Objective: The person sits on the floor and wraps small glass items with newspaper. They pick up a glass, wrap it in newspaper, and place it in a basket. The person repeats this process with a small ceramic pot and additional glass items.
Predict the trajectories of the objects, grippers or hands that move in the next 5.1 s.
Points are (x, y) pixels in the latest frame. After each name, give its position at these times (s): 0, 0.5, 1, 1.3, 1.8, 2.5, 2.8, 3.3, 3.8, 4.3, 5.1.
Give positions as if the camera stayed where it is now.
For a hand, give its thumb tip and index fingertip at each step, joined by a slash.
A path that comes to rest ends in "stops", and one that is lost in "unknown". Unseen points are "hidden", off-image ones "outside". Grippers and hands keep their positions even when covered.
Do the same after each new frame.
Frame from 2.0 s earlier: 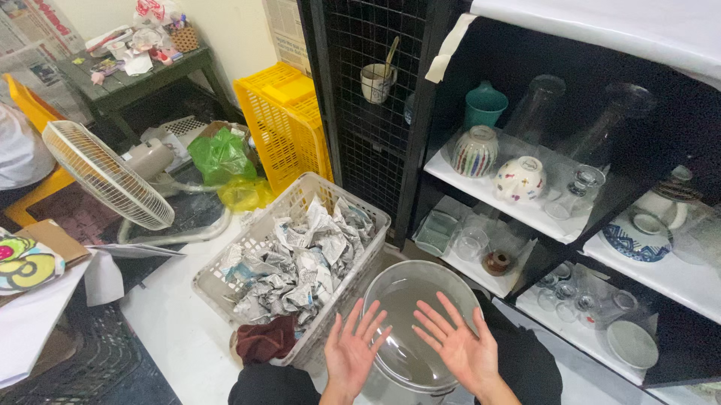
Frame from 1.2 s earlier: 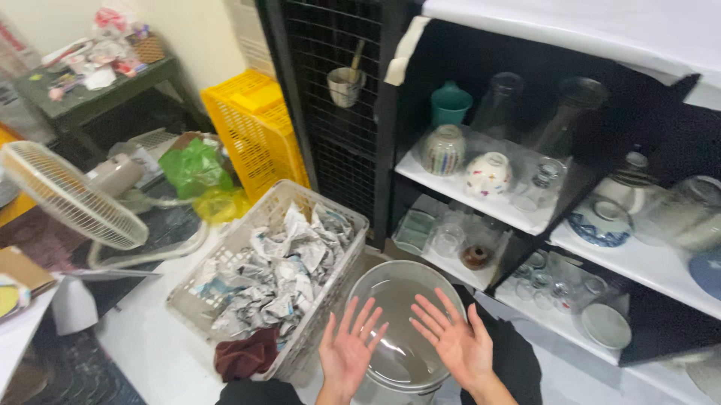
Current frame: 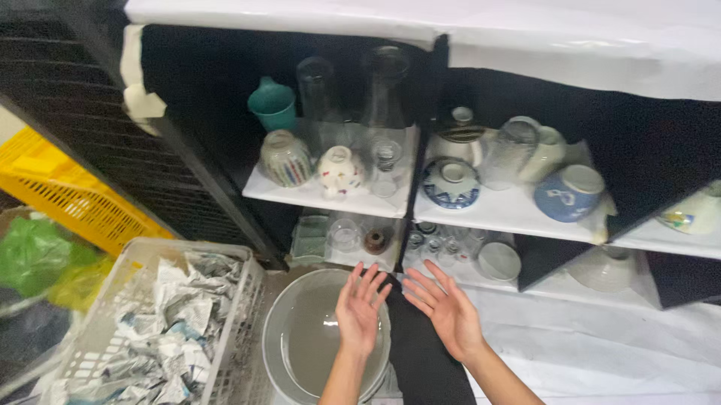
small clear drinking glass: (344, 234) (341, 227) (338, 232) (304, 272) (236, 344) (216, 355) (207, 354) (201, 353) (199, 355) (202, 353) (251, 367)
newspaper sheet with blue headline: (176, 286) (176, 286) (176, 286) (176, 286) (176, 286) (176, 286) (175, 286) (174, 281) (144, 288) (166, 289) (245, 311)
left hand: (348, 281)/(362, 264) (353, 243)/(320, 216) (350, 243)/(324, 221) (321, 283)/(290, 256) (239, 347)/(214, 328) (208, 348)/(211, 335) (200, 347)/(204, 334) (192, 347)/(196, 334) (190, 348)/(193, 335) (193, 348)/(198, 333) (232, 360)/(249, 335)
right hand: (453, 278)/(425, 261) (365, 257)/(366, 242) (359, 246)/(363, 235) (327, 263)/(319, 251) (261, 343)/(250, 315) (223, 308)/(222, 302) (197, 295)/(197, 260) (201, 277)/(204, 277) (186, 301)/(187, 288) (216, 288)/(212, 285) (302, 343)/(290, 325)

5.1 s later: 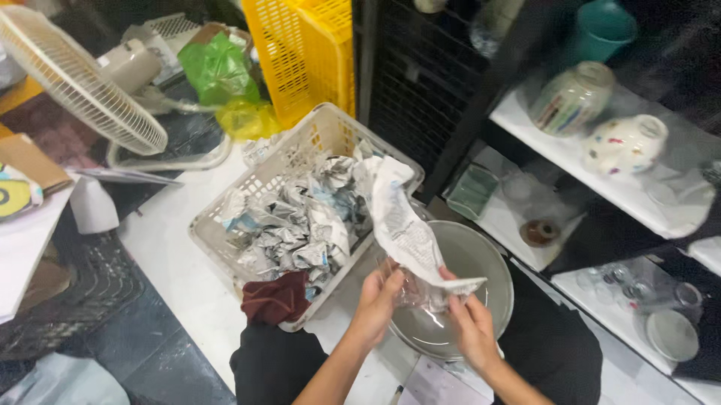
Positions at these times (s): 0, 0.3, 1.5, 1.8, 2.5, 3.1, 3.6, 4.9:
newspaper sheet with blue headline: (406, 231) (424, 230) (414, 252) (430, 248) (443, 249) (452, 248) (441, 253) (429, 264)
left hand: (398, 270)/(409, 255) (423, 285)/(424, 269) (474, 302)/(431, 275) (448, 309)/(430, 282) (473, 330)/(452, 291) (442, 315)/(440, 292) (426, 315)/(423, 291) (404, 297)/(410, 282)
right hand: (453, 294)/(443, 269) (469, 309)/(450, 285) (468, 302)/(437, 296) (471, 294)/(443, 287) (475, 302)/(438, 280) (450, 311)/(441, 286) (438, 316)/(431, 299) (433, 298)/(424, 299)

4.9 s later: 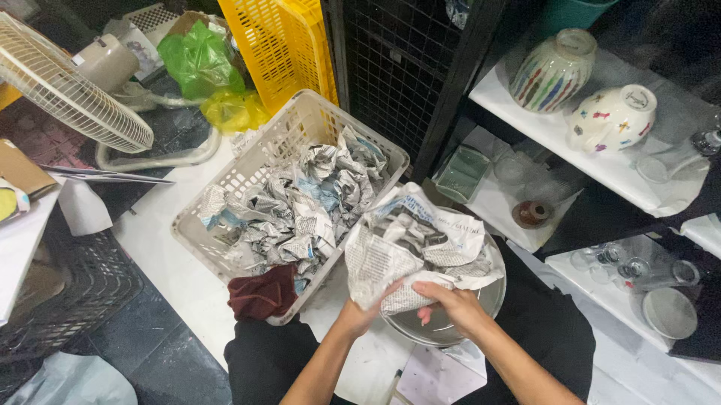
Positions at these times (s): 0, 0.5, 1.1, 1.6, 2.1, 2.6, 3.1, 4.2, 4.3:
newspaper sheet with blue headline: (419, 251) (422, 258) (420, 257) (421, 269) (411, 246) (394, 250) (387, 239) (383, 255) (382, 252)
left hand: (394, 285)/(400, 270) (420, 312)/(423, 290) (400, 318)/(402, 277) (393, 327)/(394, 278) (375, 318)/(376, 265) (355, 318)/(356, 267) (349, 306)/(348, 259) (367, 322)/(372, 278) (365, 318)/(366, 270)
right hand: (422, 286)/(414, 287) (423, 280)/(415, 289) (436, 289)/(427, 271) (434, 288)/(428, 273) (468, 289)/(468, 253) (488, 300)/(493, 284) (511, 274)/(529, 269) (388, 327)/(385, 297) (398, 321)/(402, 291)

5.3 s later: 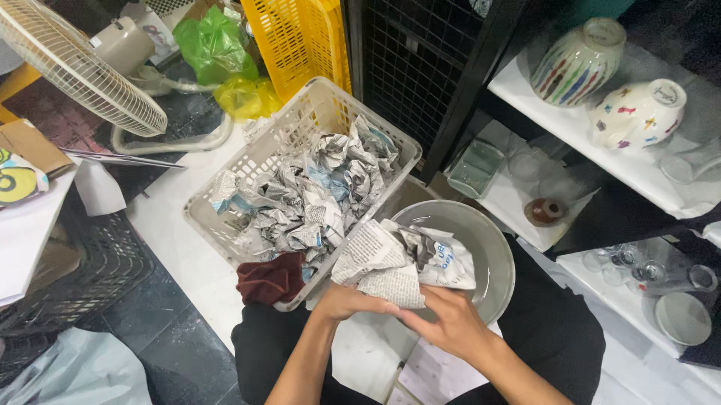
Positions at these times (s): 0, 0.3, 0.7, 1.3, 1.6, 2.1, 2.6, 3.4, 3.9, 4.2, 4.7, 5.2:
newspaper sheet with blue headline: (400, 261) (392, 263) (386, 257) (389, 257) (389, 252) (392, 252) (386, 255) (396, 262) (397, 273) (399, 272) (398, 272) (395, 264)
left hand: (387, 310)/(392, 263) (396, 312)/(399, 263) (393, 304)/(393, 259) (392, 281)/(395, 254) (398, 284)/(396, 252) (404, 296)/(399, 253) (394, 304)/(390, 253) (394, 295)/(395, 252) (398, 293)/(402, 265) (394, 283)/(402, 266) (384, 270)/(397, 269) (395, 294)/(394, 249)
right hand: (402, 316)/(405, 291) (401, 318)/(399, 301) (400, 312)/(395, 312) (403, 309)/(400, 290) (409, 306)/(404, 293) (410, 303)/(405, 286) (431, 269)/(417, 265) (409, 312)/(409, 285) (406, 317)/(400, 310) (409, 313)/(403, 302) (408, 311)/(403, 297) (423, 297)/(436, 264)

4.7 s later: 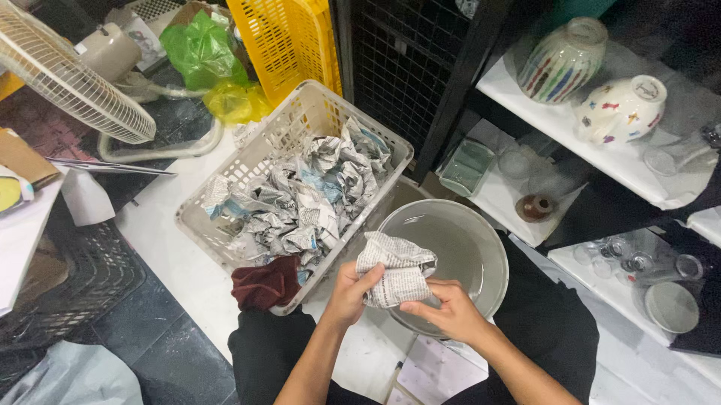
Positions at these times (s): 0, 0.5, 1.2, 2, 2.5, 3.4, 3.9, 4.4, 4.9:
newspaper sheet with blue headline: (395, 270) (392, 262) (395, 290) (402, 271) (390, 261) (405, 278) (407, 282) (397, 283) (405, 272)
left hand: (381, 268)/(394, 267) (393, 292)/(391, 247) (379, 321)/(392, 276) (389, 291)/(395, 256) (382, 281)/(383, 247) (396, 285)/(400, 279) (389, 272)/(404, 267) (378, 268)/(394, 258) (409, 279)/(408, 262)
right hand: (406, 308)/(400, 295) (420, 294)/(433, 261) (442, 280)/(430, 269) (440, 270)/(445, 247) (398, 313)/(406, 277) (432, 283)/(434, 257) (438, 283)/(436, 277) (431, 282)/(426, 273) (424, 273)/(411, 273)

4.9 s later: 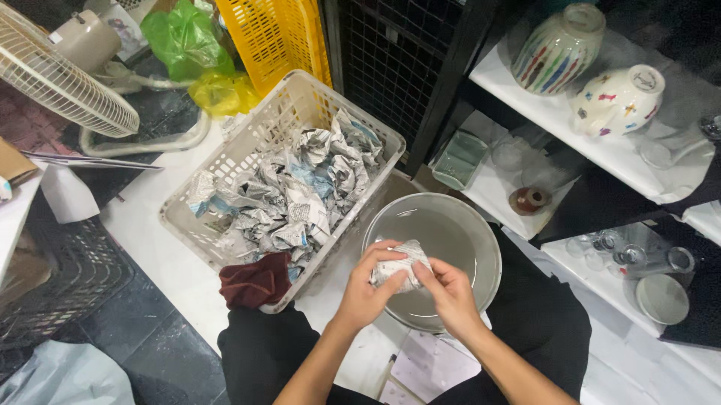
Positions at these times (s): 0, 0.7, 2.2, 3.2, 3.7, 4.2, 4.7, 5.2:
newspaper sheet with blue headline: (400, 267) (386, 269) (226, 221) hidden hidden hidden hidden hidden
crumpled newspaper sheet: (306, 214) (306, 214) (306, 214) (306, 214) (304, 205) (318, 201) (317, 194) (293, 174)
left hand: (403, 275)/(402, 257) (376, 256)/(375, 229) (209, 252)/(211, 241) (190, 270)/(199, 261) (223, 232)/(228, 225) (326, 237)/(303, 192) (318, 229)/(293, 192) (258, 200)/(244, 189)
right hand: (419, 268)/(406, 268) (399, 274)/(390, 270) (218, 220)/(223, 213) (239, 242)/(247, 241) (296, 210)/(311, 180) (333, 198)/(332, 192) (337, 160)/(322, 161) (324, 153)/(330, 121)

